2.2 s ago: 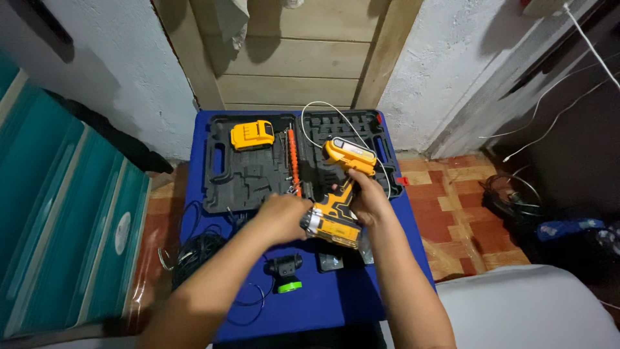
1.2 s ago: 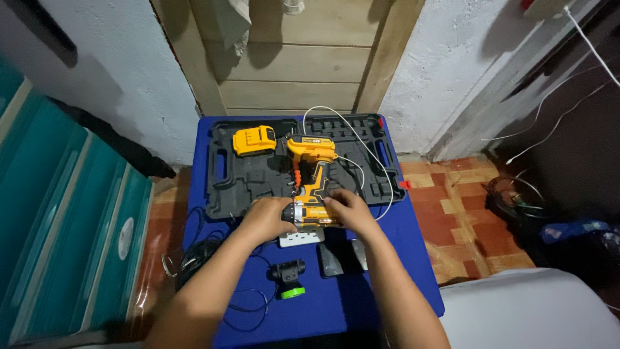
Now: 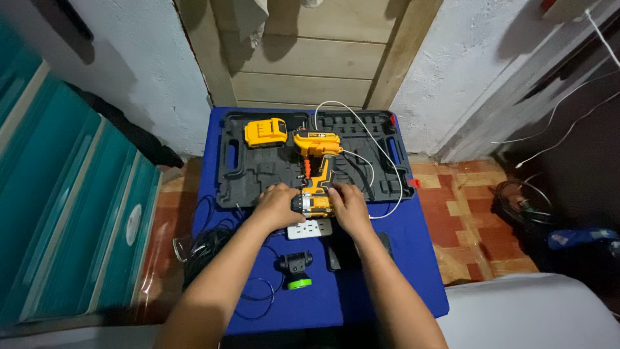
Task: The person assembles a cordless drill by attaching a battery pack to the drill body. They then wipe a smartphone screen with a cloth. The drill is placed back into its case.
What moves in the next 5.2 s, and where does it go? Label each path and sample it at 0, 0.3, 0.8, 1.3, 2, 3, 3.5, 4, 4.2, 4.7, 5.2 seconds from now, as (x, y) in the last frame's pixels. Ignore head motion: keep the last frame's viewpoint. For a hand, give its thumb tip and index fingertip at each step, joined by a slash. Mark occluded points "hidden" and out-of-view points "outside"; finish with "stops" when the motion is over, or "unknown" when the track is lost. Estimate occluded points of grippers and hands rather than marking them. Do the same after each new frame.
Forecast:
yellow and black cordless drill: (318, 181) (320, 180) (318, 181) (316, 176) (312, 165) stops
left hand: (301, 224)/(297, 193) (299, 210)/(293, 189) (281, 188)/(278, 178) (279, 199)/(282, 175) (287, 204)/(281, 169) (278, 213)/(270, 176) (265, 217)/(254, 180) (248, 222)/(233, 185) (239, 224)/(222, 187) (221, 228)/(201, 192) (195, 236)/(170, 201)
right hand: (331, 190)/(334, 187) (332, 192)/(336, 185) (325, 193)/(334, 178) (320, 192)/(322, 177) (309, 199)/(308, 178) (288, 206)/(287, 182) (271, 213)/(270, 188) (250, 219)/(246, 193) (238, 224)/(235, 196) (223, 228)/(217, 201) (197, 239)/(188, 213)

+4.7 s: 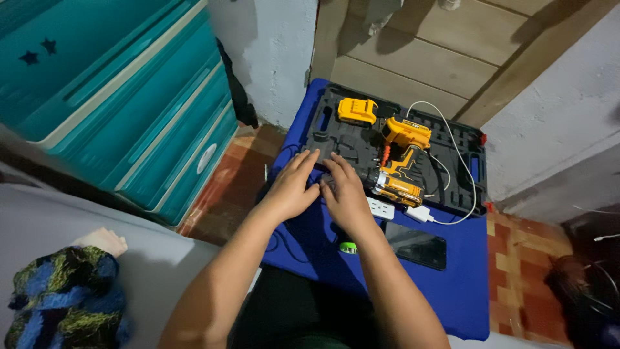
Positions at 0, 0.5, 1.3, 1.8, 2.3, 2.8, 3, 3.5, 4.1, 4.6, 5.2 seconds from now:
white and pink cloth: (102, 242) (102, 242) (102, 242) (102, 242) (102, 242) (102, 242) (102, 242) (95, 246) (103, 205) (168, 189) (236, 178)
left hand: (317, 185)/(315, 149) (297, 182)/(291, 146) (255, 180)/(244, 143) (229, 180)/(215, 146) (197, 187)/(178, 157) (160, 204)/(136, 190) (140, 215)/(114, 209) (132, 233)/(101, 244) (117, 206)/(92, 201) (133, 179)/(122, 171) (219, 168)/(222, 154)
right hand: (323, 185)/(327, 160) (301, 184)/(303, 160) (259, 182)/(257, 159) (236, 188)/(229, 162) (207, 194)/(197, 170) (176, 200)/(165, 178) (167, 205)/(154, 184) (159, 213)/(146, 196) (166, 206)/(154, 181) (185, 193)/(186, 157) (227, 199)/(233, 147)

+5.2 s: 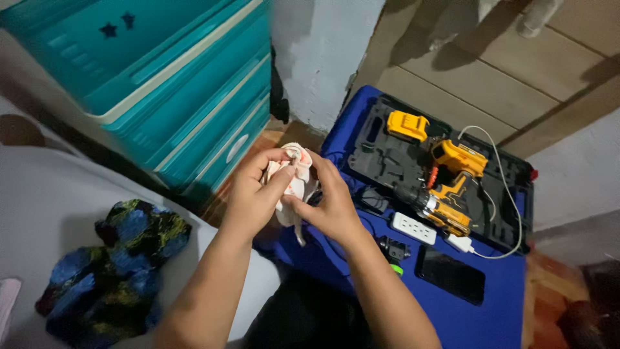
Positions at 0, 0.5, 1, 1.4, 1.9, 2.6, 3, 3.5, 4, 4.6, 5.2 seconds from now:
white and pink cloth: (293, 179) (337, 185) (381, 201) (415, 212) (425, 221) (449, 255) (445, 248) (417, 245) (411, 237) stops
black smartphone: (451, 274) (451, 274) (451, 274) (451, 274) (451, 274) (451, 274) (451, 274) (451, 274) (443, 290) (446, 289) (458, 282)
left hand: (289, 169)/(292, 156) (347, 188)/(346, 161) (374, 190)/(373, 149) (412, 191)/(419, 172) (446, 205)/(460, 191) (433, 255)/(447, 247) (448, 271)/(442, 232) (414, 243)/(418, 225) (410, 232)/(412, 217) (407, 235)/(412, 221) (411, 235)/(416, 222)
right hand: (288, 200)/(304, 150) (353, 189)/(358, 168) (415, 195)/(408, 180) (444, 211)/(435, 196) (411, 248)/(409, 229) (469, 242)/(467, 233) (473, 249)/(467, 237) (448, 271)/(454, 256) (436, 308)/(449, 266) (441, 308)/(453, 271) (455, 301)/(470, 266)

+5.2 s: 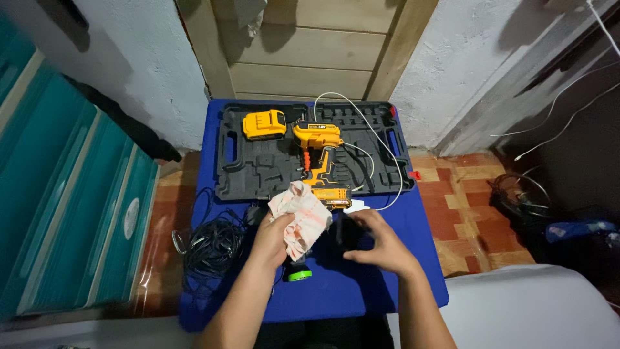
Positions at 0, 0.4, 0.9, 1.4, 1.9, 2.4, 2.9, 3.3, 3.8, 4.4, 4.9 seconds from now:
white and pink cloth: (300, 216) (298, 215) (325, 224) (307, 218) (301, 265) (278, 209) (326, 221) (314, 188) (330, 231) (310, 182) (318, 229)
black smartphone: (353, 233) (358, 226) (331, 207) (323, 224) (307, 221) (323, 217) (326, 202) (325, 228) (334, 204) (333, 220) (330, 207)
left hand: (293, 216)/(295, 199) (292, 222)/(294, 201) (334, 245)/(339, 215) (304, 221)/(303, 202) (299, 228)/(308, 216) (278, 215)/(278, 200) (338, 246)/(337, 219) (316, 208)/(320, 183) (331, 251)/(338, 229) (311, 200)/(314, 177) (318, 249)/(324, 228)
right hand: (348, 257)/(349, 216) (383, 203)/(347, 199) (357, 203)/(320, 203) (333, 208)/(324, 192) (324, 211)/(319, 197) (346, 205)/(341, 192) (356, 204)/(339, 192) (347, 208)/(332, 190) (356, 197)/(344, 180) (352, 197)/(334, 181) (352, 189)/(334, 176)

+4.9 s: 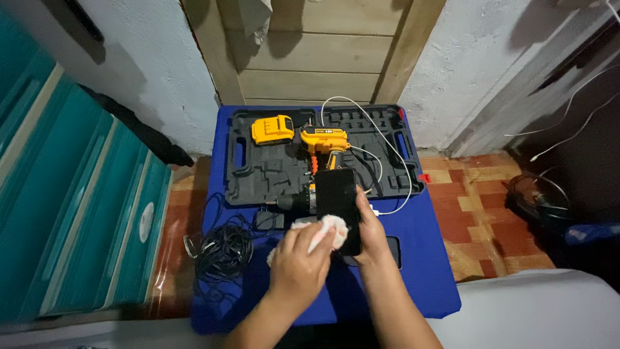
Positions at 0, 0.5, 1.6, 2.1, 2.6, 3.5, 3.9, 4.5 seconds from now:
white and pink cloth: (327, 232) (330, 222) (325, 231) (333, 217) (312, 197) (304, 206) (314, 193) (299, 189)
black smartphone: (338, 209) (336, 205) (341, 209) (334, 206) (327, 228) (332, 223) stops
left hand: (328, 252)/(333, 230) (327, 246)/(340, 215) (323, 255)/(337, 230) (330, 239)/(343, 217) (311, 216)/(317, 189) (305, 225)/(309, 200) (315, 214)/(318, 186) (298, 206)/(303, 182)
right hand: (361, 191)/(343, 179) (359, 192)/(343, 180) (384, 188)/(345, 180) (374, 191)/(339, 186) (339, 215)/(331, 193) (353, 207)/(337, 190) (344, 212)/(333, 193) (352, 209)/(339, 190)

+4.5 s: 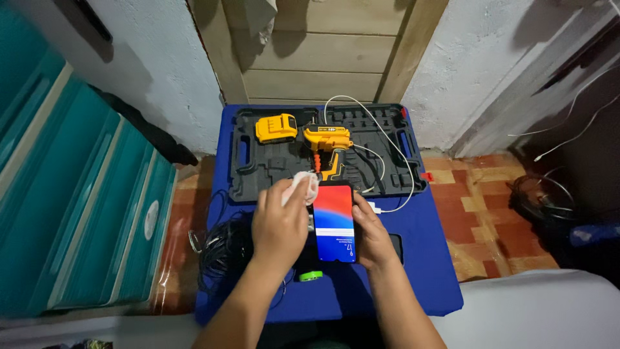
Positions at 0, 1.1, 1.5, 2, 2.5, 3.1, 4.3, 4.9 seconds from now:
white and pink cloth: (302, 187) (319, 195) (328, 196) (320, 185) (336, 191) (336, 232) (313, 205) (331, 220)
black smartphone: (334, 222) (335, 226) (340, 224) (337, 226) (342, 215) (346, 201) (337, 229) (336, 238)
left hand: (301, 204)/(306, 180) (316, 217)/(325, 190) (326, 218)/(336, 193) (318, 209)/(326, 179) (333, 217)/(345, 189) (340, 255)/(353, 234) (311, 229)/(320, 204) (327, 238)/(339, 221)
right hand: (355, 208)/(342, 189) (352, 208)/(336, 193) (356, 205)/(341, 190) (353, 208)/(341, 192) (361, 195)/(345, 181) (371, 189)/(356, 172) (367, 200)/(339, 199) (374, 202)/(332, 202)

